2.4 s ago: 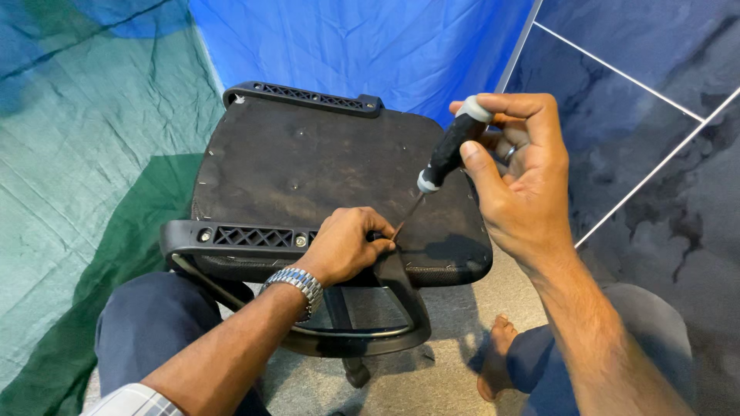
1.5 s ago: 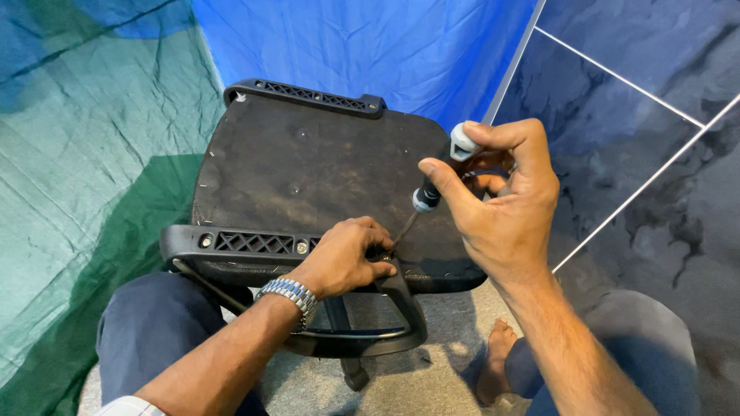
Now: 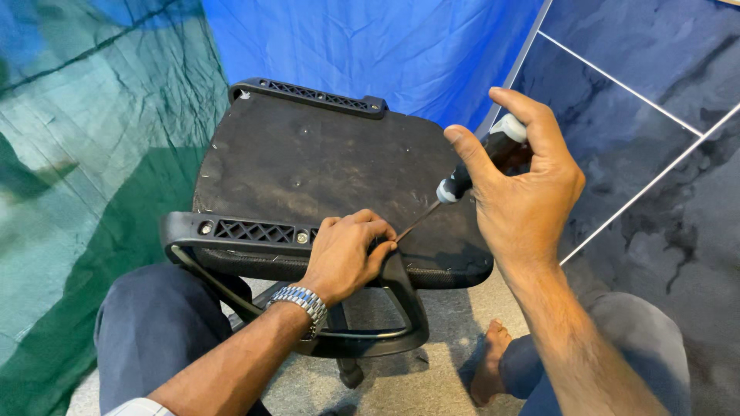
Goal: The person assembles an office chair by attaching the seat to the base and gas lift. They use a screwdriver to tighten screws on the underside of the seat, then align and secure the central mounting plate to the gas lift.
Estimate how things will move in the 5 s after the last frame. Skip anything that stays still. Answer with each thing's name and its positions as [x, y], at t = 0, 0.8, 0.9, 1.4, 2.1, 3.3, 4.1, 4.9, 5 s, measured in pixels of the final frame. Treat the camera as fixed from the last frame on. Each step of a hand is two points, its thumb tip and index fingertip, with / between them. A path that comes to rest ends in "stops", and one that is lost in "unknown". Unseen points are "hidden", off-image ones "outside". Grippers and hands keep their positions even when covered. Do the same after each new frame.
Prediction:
black and grey screwdriver: [459, 181] [433, 185] [433, 189] [441, 201] [438, 195] [464, 183] [441, 243] [364, 294] [359, 292]
black chair seat with armrests: [341, 185] [338, 185] [339, 186] [341, 183] [341, 192] [343, 182] [331, 179] [347, 176] [352, 174]
left hand: [392, 247]/[392, 243] [380, 262]/[386, 245] [361, 286]/[390, 248] [365, 284]/[389, 251] [364, 281]/[388, 252] [363, 266]/[359, 223] [363, 261]/[346, 228] [355, 179]/[345, 169] [351, 178]/[343, 170]
right hand: [451, 132]/[491, 94] [463, 83]/[466, 152] [457, 91]/[471, 154] [469, 112]/[472, 164] [479, 86]/[440, 148] [486, 104]/[490, 107] [476, 173]/[479, 182] [409, 233]/[400, 244] [396, 239]/[389, 248]

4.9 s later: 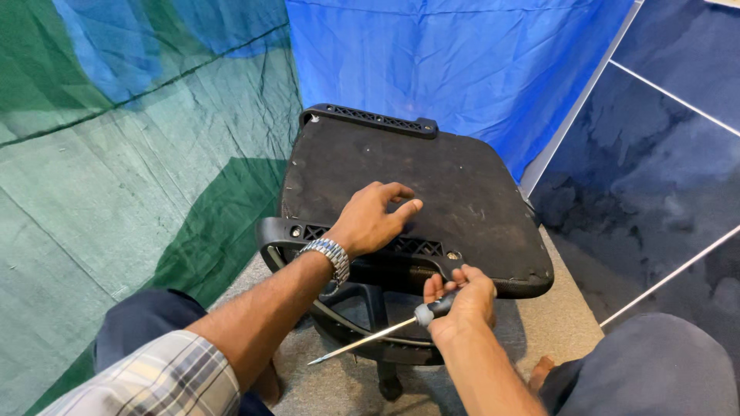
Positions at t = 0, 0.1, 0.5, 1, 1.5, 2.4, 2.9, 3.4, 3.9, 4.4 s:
black and grey screwdriver: [419, 315] [413, 314] [395, 291] [437, 294] [505, 287] [502, 335] [490, 331] [461, 310] [538, 237] hidden
black chair seat with armrests: [410, 202] [415, 201] [425, 202] [430, 192] [425, 192] [416, 198] [425, 186] [446, 154] [438, 163] [432, 167]
left hand: [419, 204]/[410, 196] [415, 204]/[407, 196] [400, 217]/[377, 194] [381, 143]/[356, 140] [343, 148]/[317, 147] [330, 180]/[315, 189] [325, 164]/[300, 171] [350, 115]/[332, 117] [340, 142]/[333, 142] [334, 153]/[330, 151]
right hand: [467, 261]/[457, 271] [453, 266]/[446, 274] [440, 247]/[417, 244] [477, 242]/[468, 248] [521, 229]/[523, 226] [510, 231]/[500, 236] [516, 221]/[509, 222] [518, 214]/[513, 212] [515, 224]/[511, 221] [518, 226]/[513, 217]

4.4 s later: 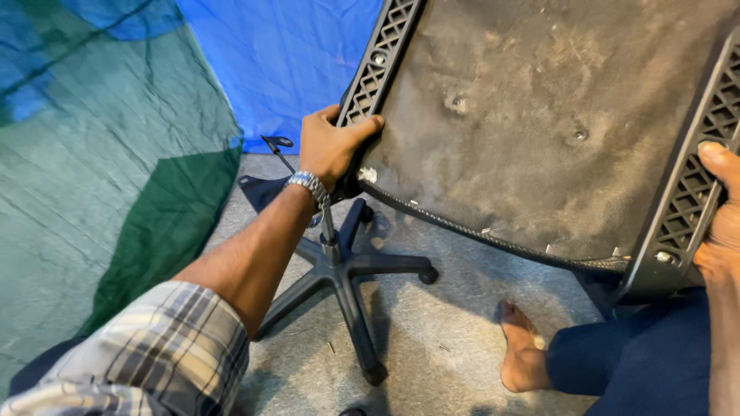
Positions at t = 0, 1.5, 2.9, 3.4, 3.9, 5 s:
black and grey screwdriver: hidden outside [667, 319] [650, 297] [644, 279] [613, 262]
black chair seat with armrests: [538, 98] [615, 113] [506, 246] [495, 248] [497, 248] [485, 238]
left hand: [376, 120]/[365, 117] [467, 150]/[421, 170] [432, 302]/[403, 308] [439, 316]/[411, 320] [418, 289]/[393, 300] [407, 271]/[387, 287]
right hand: [708, 154]/[682, 141] outside [615, 261]/[608, 262] [600, 248]/[602, 241] [591, 235]/[595, 227] [574, 219]/[575, 213]

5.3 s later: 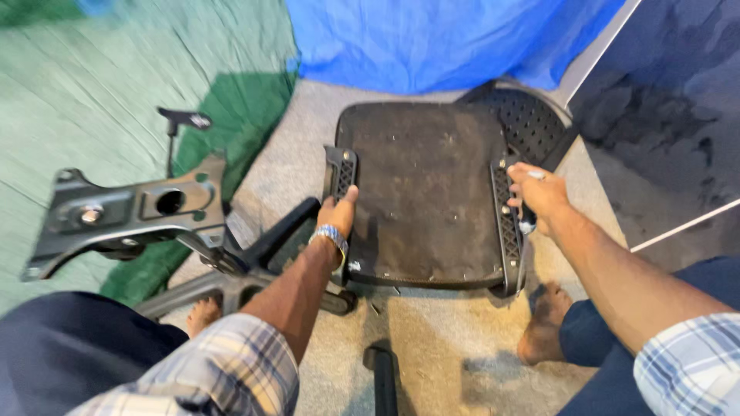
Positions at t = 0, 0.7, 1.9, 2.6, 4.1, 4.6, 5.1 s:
black and grey screwdriver: [526, 226] [510, 289] [248, 266] [235, 297] [410, 326] [481, 346] [464, 318]
wheeled chair base with gas lift and mounting plate: [214, 254] [214, 254] [214, 254] [196, 270] [203, 126] [349, 81] [414, 64]
left hand: [354, 190]/[343, 197] [314, 189]/[352, 202] [60, 300]/[149, 280] [142, 240]/[199, 240] [225, 126]/[220, 142] [401, 100]/[382, 98] [466, 56]/[450, 50]
right hand: [512, 173]/[514, 170] [511, 213]/[508, 204] [201, 194]/[226, 190] [183, 235]/[199, 230] [409, 257]/[397, 250] [516, 277]/[489, 263] [492, 256]/[487, 257]

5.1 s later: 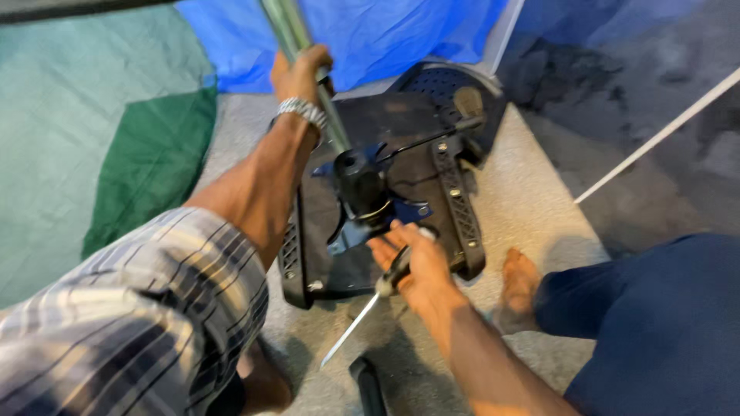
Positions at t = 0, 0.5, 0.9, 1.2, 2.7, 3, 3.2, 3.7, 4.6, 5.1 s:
black and grey screwdriver: [385, 287] [383, 249] [349, 281] [328, 280] hidden [333, 280] [360, 239] [377, 262] [376, 217] [378, 220]
wheeled chair base with gas lift and mounting plate: [303, 64] [343, 71] [352, 95] [341, 88] [345, 115] [350, 114] [356, 110] [349, 110] [338, 129] [342, 130]
left hand: [324, 49]/[312, 46] [359, 83]/[352, 81] [344, 136]/[337, 133] [313, 155]/[306, 152] [302, 207]/[296, 204] [310, 214]/[304, 211] [312, 212]/[310, 211] [319, 219]/[315, 216] [315, 212]/[310, 215] [317, 212]/[313, 214]
right hand: [398, 225]/[398, 228] [395, 204]/[391, 208] [388, 193]/[381, 195] [385, 198]/[378, 200] [370, 201]/[358, 204] [376, 200]/[367, 200] [373, 191]/[366, 190] [354, 172]/[351, 168] [348, 180]/[348, 166] [349, 179]/[349, 166]

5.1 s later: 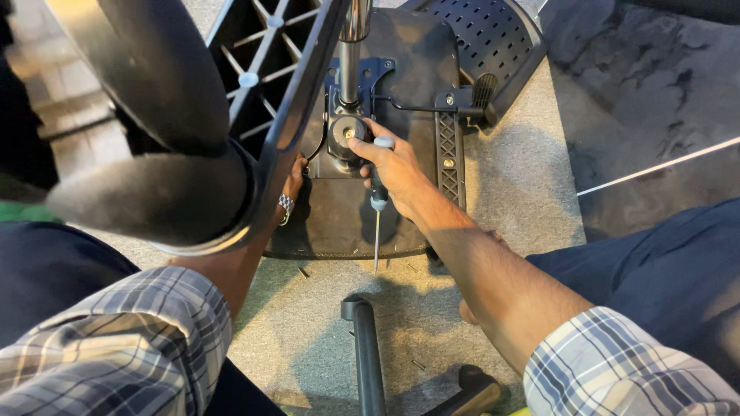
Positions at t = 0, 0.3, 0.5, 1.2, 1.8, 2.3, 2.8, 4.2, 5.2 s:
black and grey screwdriver: [378, 202] [377, 198] [377, 200] [386, 234] [391, 278] [391, 277] [376, 262] [387, 202] [383, 232]
wheeled chair base with gas lift and mounting plate: [349, 58] [347, 48] [337, 38] [331, 12] [317, 17] [320, 29] [306, 26] [331, 31] [331, 31]
left hand: [301, 159]/[296, 160] [305, 159]/[296, 152] [303, 153]/[292, 139] [318, 142]/[305, 120] [330, 172]/[315, 142] [327, 173]/[316, 146] [328, 160]/[325, 141] [369, 132]/[382, 141] [399, 206]/[391, 202]
right hand: [351, 143]/[352, 119] [350, 140]/[351, 117] [354, 139]/[368, 116] [371, 165]/[392, 131] [385, 210]/[409, 171] [392, 206]/[415, 169] [382, 188]/[401, 155] [389, 142]/[381, 137] [388, 164]/[378, 162]

